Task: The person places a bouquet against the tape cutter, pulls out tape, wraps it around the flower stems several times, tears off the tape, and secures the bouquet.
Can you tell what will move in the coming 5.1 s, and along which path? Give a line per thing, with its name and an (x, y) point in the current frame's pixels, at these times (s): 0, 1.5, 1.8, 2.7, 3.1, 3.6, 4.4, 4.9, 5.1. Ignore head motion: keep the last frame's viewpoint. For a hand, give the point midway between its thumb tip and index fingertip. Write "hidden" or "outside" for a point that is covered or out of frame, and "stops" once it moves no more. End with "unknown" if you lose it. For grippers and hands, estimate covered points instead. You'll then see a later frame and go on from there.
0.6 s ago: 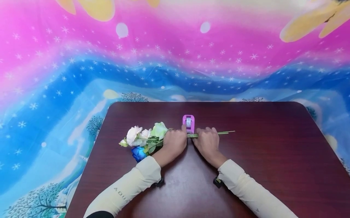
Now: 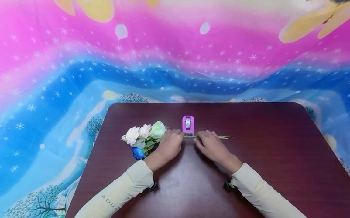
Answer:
left hand: (182, 139) (183, 138) (184, 136) (184, 138) (184, 137) (184, 136) (183, 134) (185, 133) (185, 132)

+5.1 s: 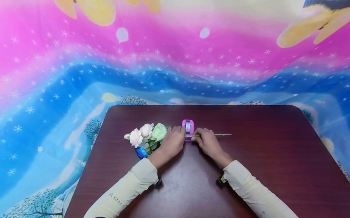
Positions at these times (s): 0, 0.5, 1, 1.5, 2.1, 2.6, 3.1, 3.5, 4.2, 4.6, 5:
bouquet of artificial roses: (153, 140) (152, 136) (152, 133) (154, 130) (153, 132) (154, 132) (151, 136) (152, 132) (152, 131) (151, 133) (153, 140)
pink tape dispenser: (188, 128) (188, 128) (190, 128) (191, 129) (192, 126) (190, 124) (189, 121) stops

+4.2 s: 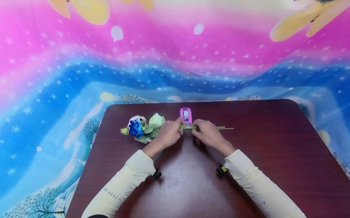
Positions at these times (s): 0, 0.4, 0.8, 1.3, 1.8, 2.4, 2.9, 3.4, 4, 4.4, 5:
bouquet of artificial roses: (150, 128) (150, 131) (151, 137) (150, 136) (150, 136) (150, 135) (150, 134) stops

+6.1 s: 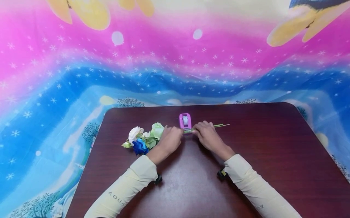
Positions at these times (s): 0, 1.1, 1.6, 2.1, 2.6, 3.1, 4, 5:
bouquet of artificial roses: (150, 139) (151, 138) (151, 137) (151, 136) (152, 137) (152, 140) (153, 139) (157, 118)
right hand: (194, 131) (194, 130) (194, 131) (194, 134) (194, 134) (193, 134) (190, 139) (189, 148)

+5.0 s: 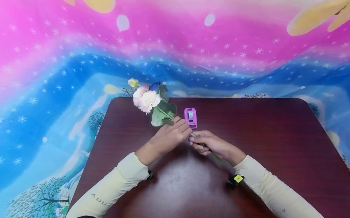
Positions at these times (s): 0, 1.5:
left hand: (189, 129) (169, 132)
right hand: (194, 142) (169, 150)

